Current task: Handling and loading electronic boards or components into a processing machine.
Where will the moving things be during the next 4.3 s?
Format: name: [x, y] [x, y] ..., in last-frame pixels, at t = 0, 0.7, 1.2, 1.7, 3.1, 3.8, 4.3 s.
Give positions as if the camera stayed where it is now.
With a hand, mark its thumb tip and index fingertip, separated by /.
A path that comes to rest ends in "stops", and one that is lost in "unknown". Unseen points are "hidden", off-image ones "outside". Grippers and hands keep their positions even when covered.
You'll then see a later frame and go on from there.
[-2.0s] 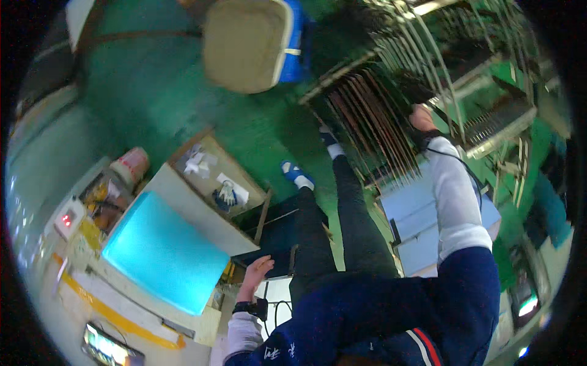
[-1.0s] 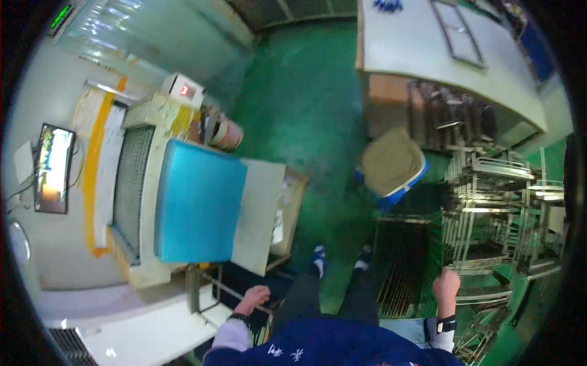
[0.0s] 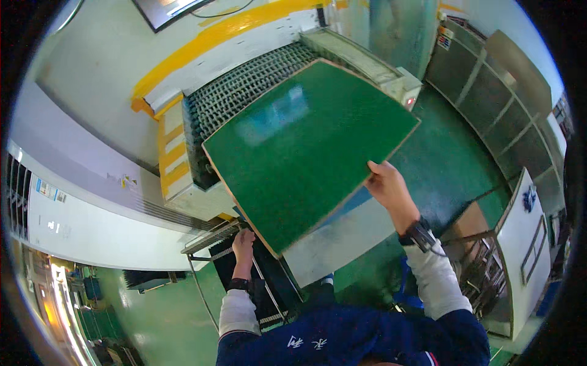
green circuit board panel: [303, 151] [273, 85] stops
blue mat: [347, 206] [347, 206] [313, 183] [325, 187] [325, 191] [317, 185] [314, 180]
left hand: [248, 232]/[249, 230] [227, 205]/[238, 204] [231, 195]/[241, 195] [244, 215]/[240, 211] [242, 214]/[250, 213] [229, 212]/[235, 211] [225, 216]/[228, 216]
right hand: [372, 163]/[372, 165] [328, 115]/[324, 120] [372, 126]/[373, 132] [373, 139]/[376, 144] [385, 143]/[382, 147] [367, 133]/[368, 138] [366, 183]/[370, 182]

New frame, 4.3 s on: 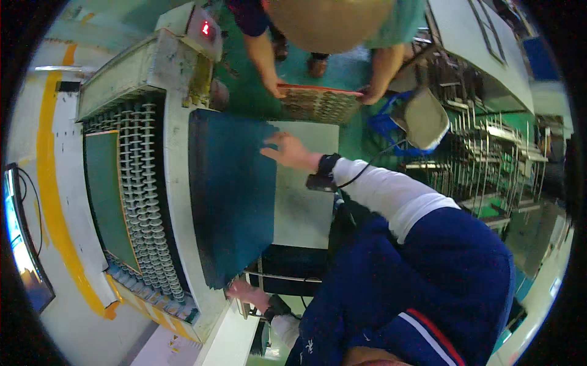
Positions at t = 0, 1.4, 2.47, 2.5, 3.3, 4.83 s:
green circuit board panel: hidden [450, 206] [478, 212] [481, 211] [215, 288] [145, 242]
left hand: [228, 291]/[229, 283] [364, 230]/[359, 232] [361, 235]/[358, 236] [361, 234]/[357, 236] [309, 252]/[313, 252] [176, 309]/[166, 314]
right hand: [264, 153]/[268, 141] [447, 214]/[448, 214] [482, 226]/[483, 227] [486, 226]/[487, 228] [311, 196]/[322, 193] [196, 248]/[210, 249]

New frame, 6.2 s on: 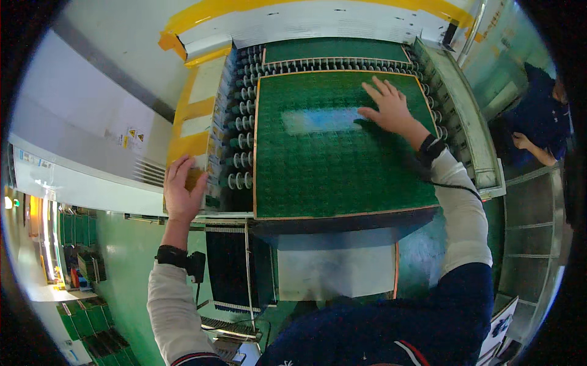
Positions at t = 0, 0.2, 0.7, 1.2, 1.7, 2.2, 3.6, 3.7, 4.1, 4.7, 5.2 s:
green circuit board panel: [339, 139] [341, 137] [350, 134] [350, 128] stops
green circuit board panel: hidden hidden hidden hidden hidden hidden outside outside outside outside [387, 364]
left hand: [204, 177]/[192, 161] [205, 176]/[193, 160] [206, 171]/[195, 156] [203, 171]/[189, 156] [208, 166]/[193, 151] [203, 164]/[195, 154] [242, 318]/[238, 313] [242, 321]/[238, 316] [247, 327]/[240, 317] [248, 326]/[245, 316] [251, 327]/[246, 325]
right hand: [361, 109]/[367, 83] [360, 121]/[361, 94] [358, 114]/[361, 89] [335, 214]/[339, 195] [331, 325]/[335, 325] [325, 350]/[328, 349] outside outside outside outside outside

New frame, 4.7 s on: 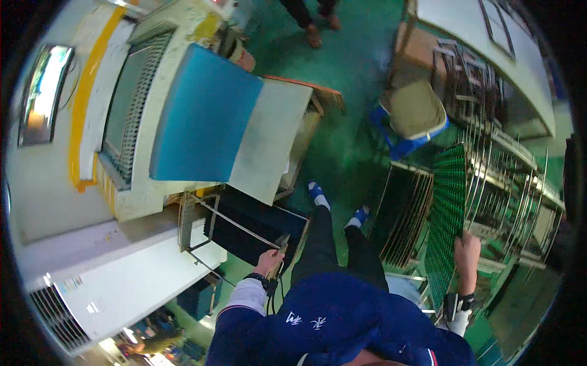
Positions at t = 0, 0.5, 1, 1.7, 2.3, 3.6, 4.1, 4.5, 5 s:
green circuit board panel: [446, 224] [242, 92] [175, 114] [167, 110] [159, 111] [150, 106] [151, 103] stops
left hand: [283, 256]/[278, 253] [283, 254]/[283, 257] [285, 252]/[289, 250] [275, 240]/[279, 245] [280, 241]/[278, 245] [283, 242]/[288, 246] [287, 239]/[292, 244] [286, 239]/[288, 244] [272, 251]/[275, 255]
right hand: [457, 239]/[462, 240] [338, 105]/[333, 100] [200, 103]/[201, 106] [178, 99]/[180, 103] [173, 99]/[175, 102] [164, 100]/[166, 102] [165, 98]/[166, 100] [164, 96]/[167, 98] [162, 102]/[164, 107]

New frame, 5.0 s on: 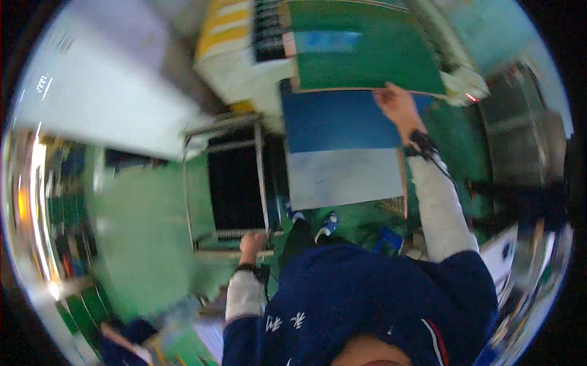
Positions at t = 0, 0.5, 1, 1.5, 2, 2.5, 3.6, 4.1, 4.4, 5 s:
green circuit board panel: [362, 46] [360, 47] [353, 27] stops
empty slotted metal rack: [227, 183] [227, 183] [235, 174] [229, 174] [239, 172] [243, 151] [244, 170] [244, 164] [246, 167] [256, 168]
left hand: [257, 240]/[251, 242] [260, 215]/[256, 216] [278, 208]/[271, 208] [215, 172]/[209, 176] [205, 136]/[203, 139] [205, 133]/[202, 138] [217, 169]/[221, 174] [245, 221]/[247, 230] [252, 225]/[261, 226] [260, 219]/[268, 221]
right hand: [381, 78]/[374, 81] [390, 79]/[376, 85] [309, 121]/[307, 131] [276, 125]/[280, 136] [290, 118]/[288, 124] [293, 121]/[298, 121] [247, 100]/[245, 87] [252, 97]/[251, 87] [249, 96]/[251, 89] [256, 102]/[256, 94]

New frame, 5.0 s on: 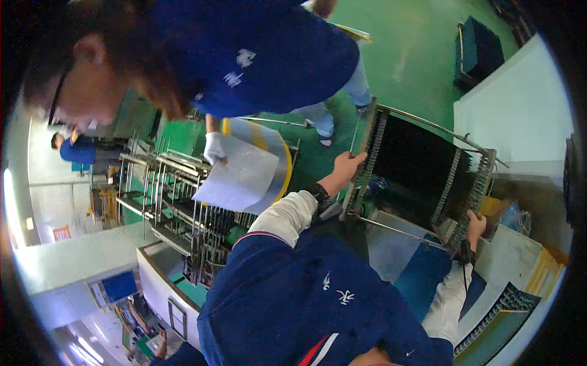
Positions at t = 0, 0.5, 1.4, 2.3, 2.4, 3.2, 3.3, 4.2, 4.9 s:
empty slotted metal rack: [417, 178] [406, 186] [368, 193] [175, 203] [177, 200] [185, 201] [184, 200] [187, 204] [187, 204]
left hand: [364, 155]/[357, 161] [342, 172]/[343, 183] [274, 215]/[284, 223] [147, 263]/[153, 263] [148, 260]/[153, 260] [165, 250]/[155, 255] [165, 249]/[155, 255] [240, 233]/[245, 236] [243, 224]/[251, 227]
right hand: [471, 210]/[476, 214] [469, 216]/[473, 220] [434, 220]/[442, 220] [165, 174]/[168, 163] [165, 173]/[168, 161] [171, 176]/[172, 163] [170, 175]/[172, 163] [292, 163]/[302, 167] [301, 147]/[301, 139]

